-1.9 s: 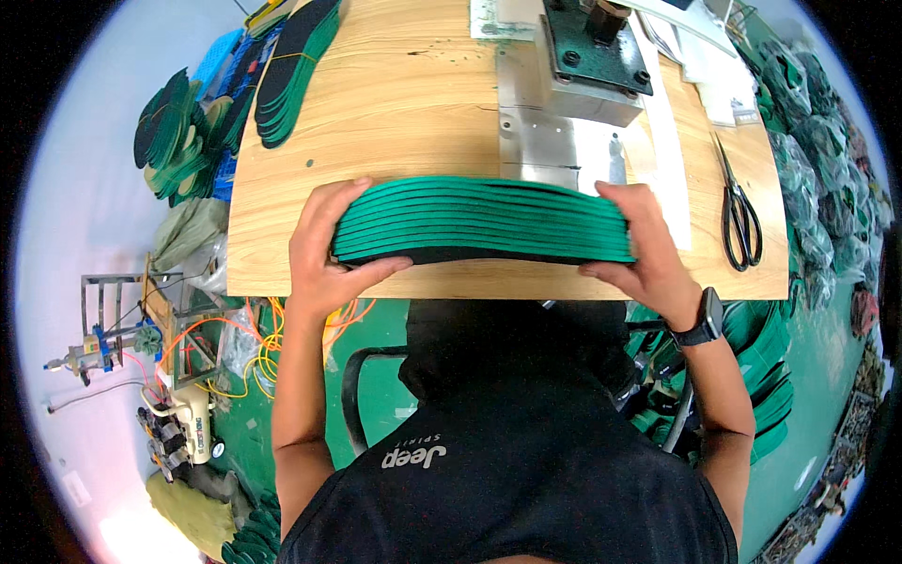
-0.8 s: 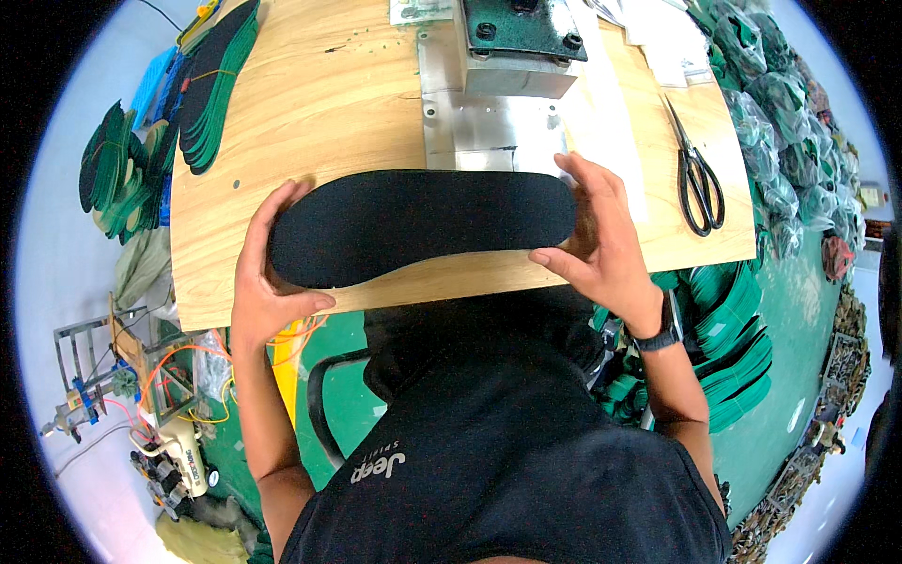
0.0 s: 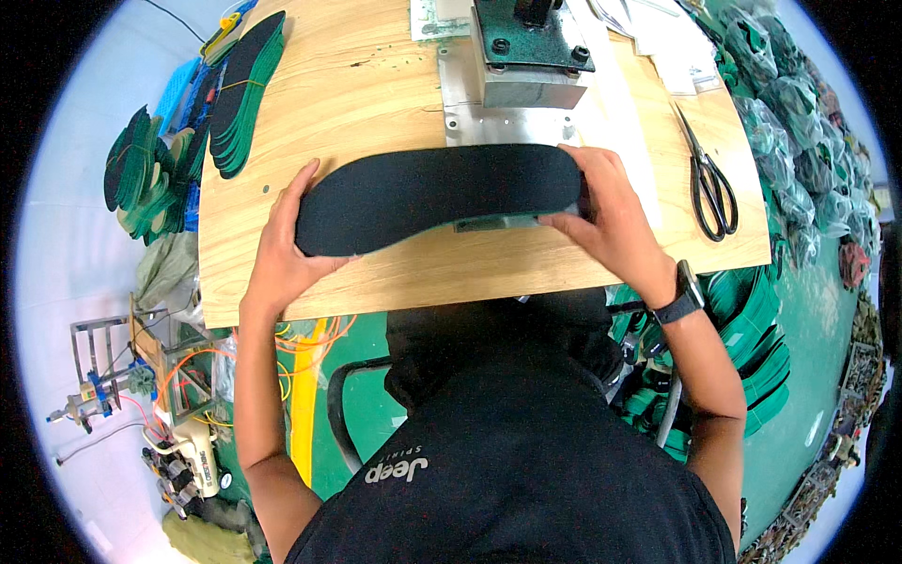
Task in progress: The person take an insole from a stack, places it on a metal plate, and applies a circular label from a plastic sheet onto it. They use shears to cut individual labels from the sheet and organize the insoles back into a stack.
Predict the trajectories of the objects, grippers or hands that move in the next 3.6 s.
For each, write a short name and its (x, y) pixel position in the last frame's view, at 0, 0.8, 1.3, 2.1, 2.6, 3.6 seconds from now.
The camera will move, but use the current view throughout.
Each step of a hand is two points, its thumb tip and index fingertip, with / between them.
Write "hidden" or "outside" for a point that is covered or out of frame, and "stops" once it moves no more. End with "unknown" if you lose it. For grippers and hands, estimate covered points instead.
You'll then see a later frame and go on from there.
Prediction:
stack of black and green insoles: (437, 188) (421, 131) stops
black shears: (706, 178) (706, 178) (706, 178) (709, 169) (696, 256) (615, 325)
mostly blank clear label strip: hidden hidden hidden (569, 142) (587, 198) (604, 240)
left hand: (350, 261)/(316, 163) (350, 194)/(312, 102) (261, 201)/(241, 166) (569, 223)/(576, 222) (553, 222)/(558, 233) (575, 257)/(569, 268)
right hand: (557, 224)/(561, 153) (534, 151)/(563, 94) (614, 170)/(621, 143) (698, 209)/(713, 188) (705, 301)/(700, 229) (611, 384)/(599, 314)

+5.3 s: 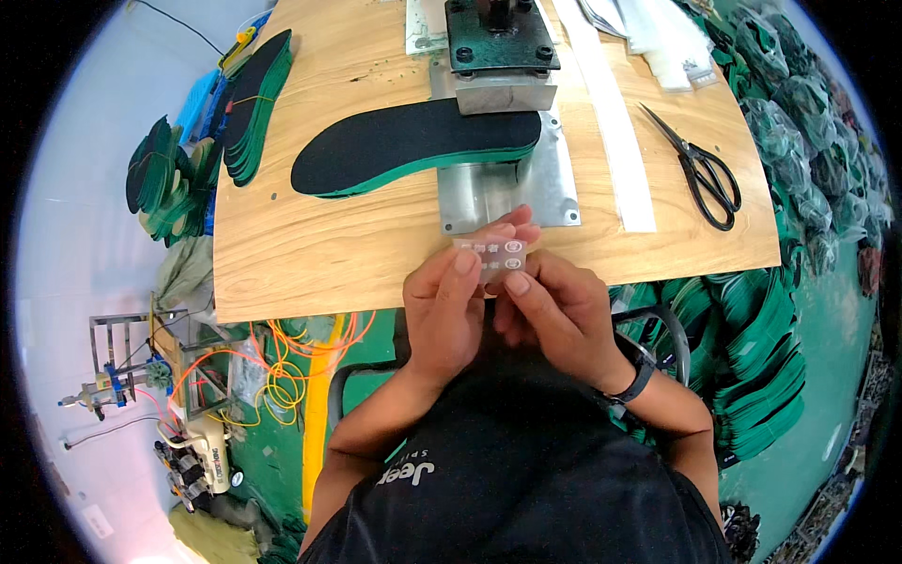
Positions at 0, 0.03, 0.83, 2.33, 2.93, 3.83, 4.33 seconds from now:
small clear label piece: (492, 255) (491, 254) (487, 125) (483, 123) (482, 153) (486, 113) hidden
left hand: (465, 254)/(509, 228) (464, 254)/(507, 227) (435, 158)/(419, 100) (431, 158)/(418, 115) (376, 123)/(384, 110) stops
right hand: (511, 277)/(500, 294) (512, 276)/(499, 293) (522, 140)/(514, 165) (524, 158)/(521, 130) (534, 190)/(533, 183) (531, 172)/(519, 135) (621, 225)/(617, 182)

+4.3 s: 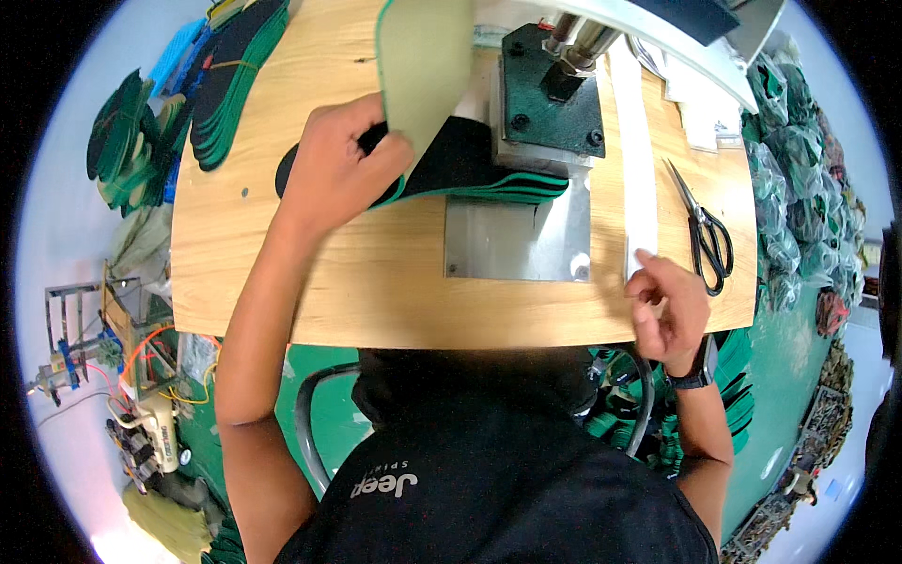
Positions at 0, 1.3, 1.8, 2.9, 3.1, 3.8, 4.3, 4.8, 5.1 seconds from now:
black shears: (702, 228) (702, 228) (702, 228) (690, 334) (708, 318) (637, 394) (636, 387) (634, 391) (629, 391)
long clear strip of printed labels: hidden (623, 334) (602, 352) (589, 347) (599, 353) (571, 358) (576, 369) (576, 374) (577, 377)
left hand: (396, 136)/(407, 120) (630, 313)/(621, 315) (622, 299)/(638, 270) (586, 356)/(596, 343) (588, 361)/(598, 346) (595, 312)/(594, 308) (609, 325)/(601, 322) (607, 330)/(602, 327) (605, 332)/(603, 333)
right hand: (634, 295)/(643, 256) (669, 346)/(674, 320) (628, 408)/(641, 394) (635, 360)/(660, 330) (632, 342)/(665, 313) (610, 430)/(619, 387) (610, 426)/(622, 388) (607, 428)/(621, 397) (601, 427)/(621, 399)

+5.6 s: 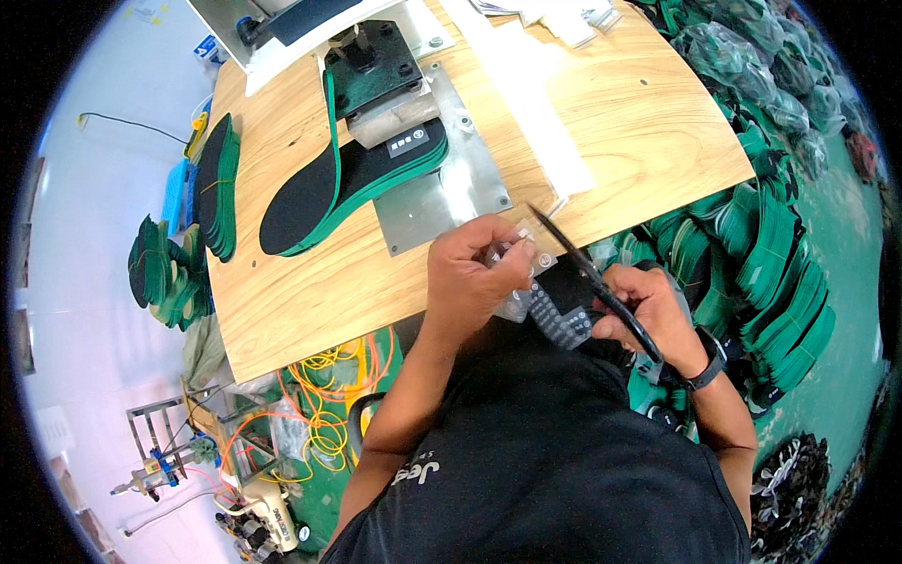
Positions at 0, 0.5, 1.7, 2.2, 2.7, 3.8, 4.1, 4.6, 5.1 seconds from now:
black shears: (600, 288) (636, 103) (624, 102) stops
long clear strip of printed labels: (527, 293) (611, 323) (457, 252) (431, 253) (415, 249) (435, 226) stops
left hand: (522, 245)/(523, 247) (612, 322)/(617, 313) (367, 185)/(346, 137) (316, 168)/(323, 126) (296, 130)/(318, 131) (327, 134)/(333, 154) (336, 140)/(340, 154) (377, 189)/(345, 142) (305, 157)/(319, 151)
right hand: (585, 336)/(614, 311) (652, 128)/(657, 113) (464, 253)/(470, 260) (443, 250)/(459, 264) (406, 197)/(416, 217) (422, 164)/(431, 190) (423, 162)/(431, 187) (426, 178)/(433, 196) (423, 170)/(434, 196)

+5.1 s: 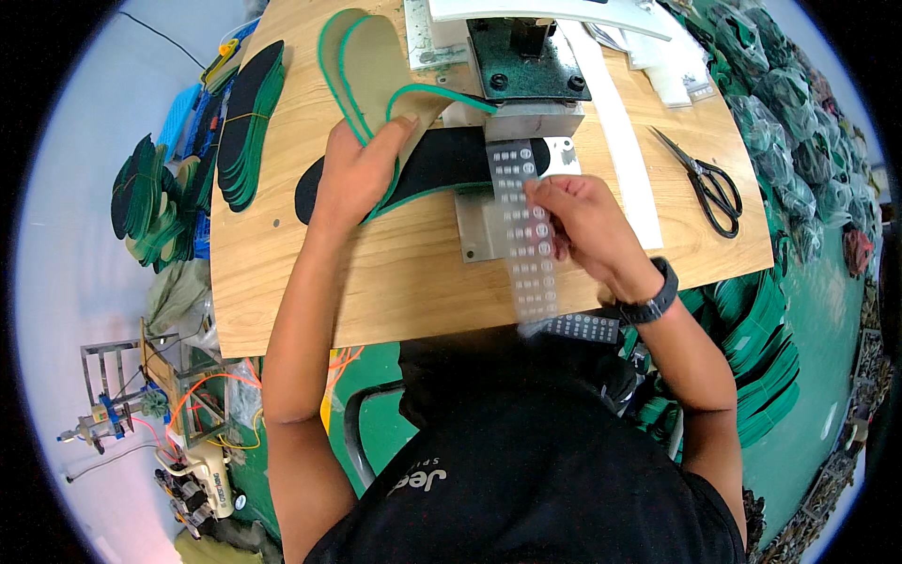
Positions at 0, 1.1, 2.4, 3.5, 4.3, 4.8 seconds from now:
stack of black and green insoles: (423, 161) (441, 158) (423, 166) (433, 161) (419, 166) (423, 161)
left hand: (401, 119)/(410, 118) (466, 179)/(454, 112) (416, 115)/(419, 121) (453, 174)/(434, 131) (400, 132)/(398, 132) (449, 172)/(427, 109)
right hand: (529, 183)/(533, 214) (531, 173)/(532, 205) (527, 173)/(529, 206) (558, 191)/(547, 211) (528, 174)/(532, 202) (522, 176)/(528, 203)

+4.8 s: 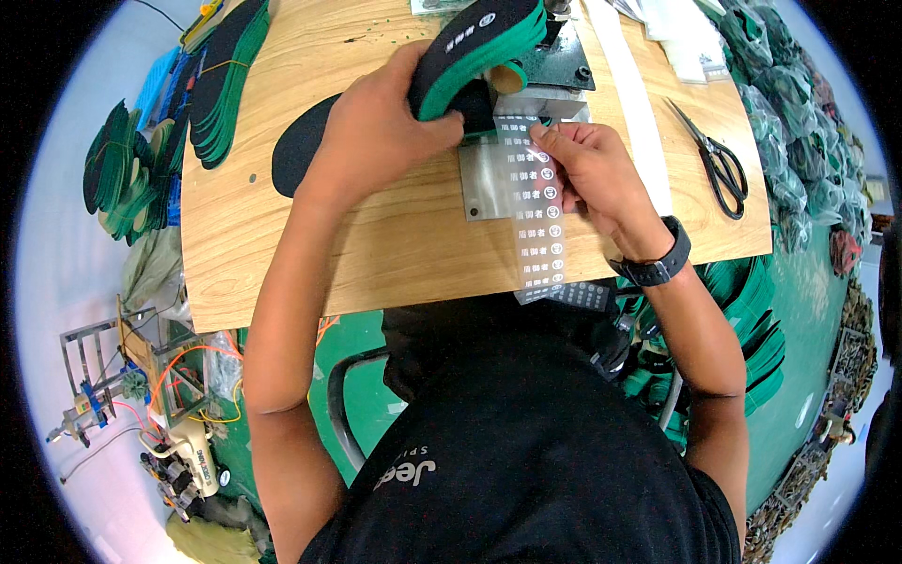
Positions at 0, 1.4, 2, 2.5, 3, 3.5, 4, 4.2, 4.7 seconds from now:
long clear strip of printed labels: (536, 211) (536, 210) (538, 212) (566, 213) (534, 211) (535, 212) (534, 212) (538, 214) (558, 209)
left hand: (453, 120)/(432, 51) (399, 82)/(391, 78) (452, 128)/(436, 44) (428, 102)/(413, 65) (388, 80)/(382, 73) (398, 89)/(385, 82) (427, 110)/(405, 58) (444, 139)/(420, 46) (414, 111)/(395, 64)
right hand: (534, 130)/(538, 160) (535, 134)/(538, 163) (536, 132)/(535, 162) (584, 138)/(575, 165) (537, 134)/(541, 168) (539, 133)/(542, 167) (543, 131)/(547, 174) (552, 131)/(552, 174) (575, 133)/(568, 158)

